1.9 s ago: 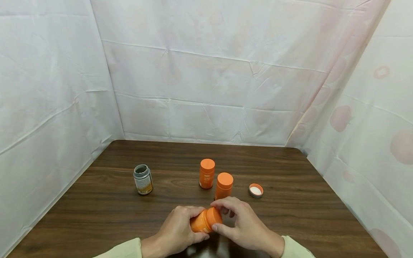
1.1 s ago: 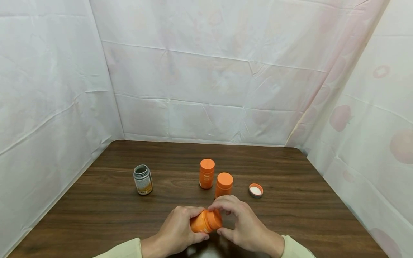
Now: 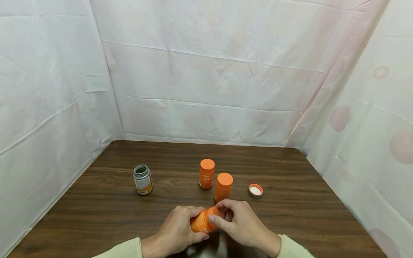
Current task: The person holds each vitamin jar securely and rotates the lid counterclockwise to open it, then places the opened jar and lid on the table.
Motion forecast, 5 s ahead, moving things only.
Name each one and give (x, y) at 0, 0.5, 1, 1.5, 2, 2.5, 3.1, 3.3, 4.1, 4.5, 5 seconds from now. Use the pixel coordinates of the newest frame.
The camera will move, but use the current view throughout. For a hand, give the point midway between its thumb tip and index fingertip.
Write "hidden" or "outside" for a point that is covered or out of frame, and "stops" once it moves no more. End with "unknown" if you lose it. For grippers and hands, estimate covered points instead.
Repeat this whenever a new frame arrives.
orange vitamin jar: (201, 222) (201, 222) (200, 222) (200, 222) (199, 222) (199, 221) (199, 220) (199, 219) (198, 216) (196, 212) (194, 209)
orange lid with white liner: (214, 216) (213, 217) (214, 219) (215, 219) (215, 218) (218, 216) (222, 214) (222, 214) (229, 214) (232, 212) (235, 211)
left hand: (209, 228) (209, 228) (208, 229) (208, 228) (208, 229) (207, 228) (206, 226) (206, 226) (203, 220) (202, 217) (200, 214)
right hand: (210, 217) (209, 218) (211, 222) (211, 223) (213, 223) (215, 221) (219, 218) (220, 218) (227, 219) (231, 217) (235, 215)

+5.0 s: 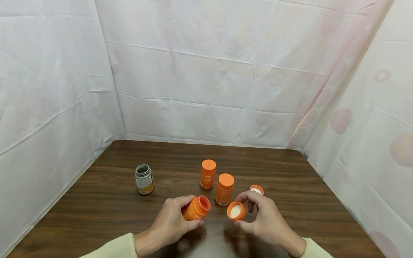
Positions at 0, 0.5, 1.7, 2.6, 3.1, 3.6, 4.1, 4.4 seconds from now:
orange vitamin jar: (196, 209) (195, 206) (163, 194) (146, 192) (142, 194) stops
orange lid with white liner: (236, 211) (240, 210) (257, 198) (268, 191) (275, 189) (274, 189) (273, 192) (272, 193)
left hand: (201, 214) (199, 211) (167, 195) (147, 190) (142, 192) (141, 193) stops
right hand: (236, 216) (242, 214) (257, 202) (269, 194) (276, 192) (276, 192) (275, 195) (275, 197)

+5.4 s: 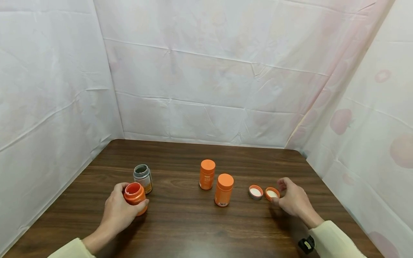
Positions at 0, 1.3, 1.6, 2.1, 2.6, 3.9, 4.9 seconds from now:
left hand: (135, 195) (165, 182) (175, 184) (185, 186) (192, 185) (201, 173) (207, 173)
right hand: (275, 192) (252, 197) (248, 202) (242, 212) (240, 215) (236, 221) (235, 221)

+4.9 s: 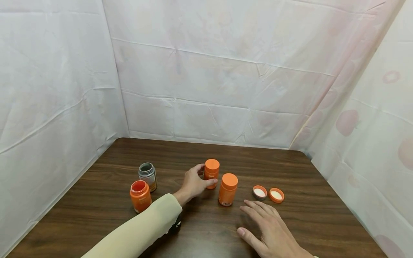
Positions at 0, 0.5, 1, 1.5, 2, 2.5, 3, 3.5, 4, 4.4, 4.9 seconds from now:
orange vitamin jar with lid: (211, 174) (210, 174) (204, 176) (203, 179) (202, 187) (202, 194) (203, 201) (204, 208) (206, 213) (208, 217) (210, 221)
left hand: (211, 173) (211, 173) (206, 174) (204, 178) (203, 186) (203, 193) (205, 200) (208, 208) (211, 216) (211, 222) (213, 226)
right hand: (239, 221) (240, 220) (239, 221) (238, 221) (237, 221) (236, 221) (234, 219) (232, 218) (228, 219) (225, 219) (220, 221)

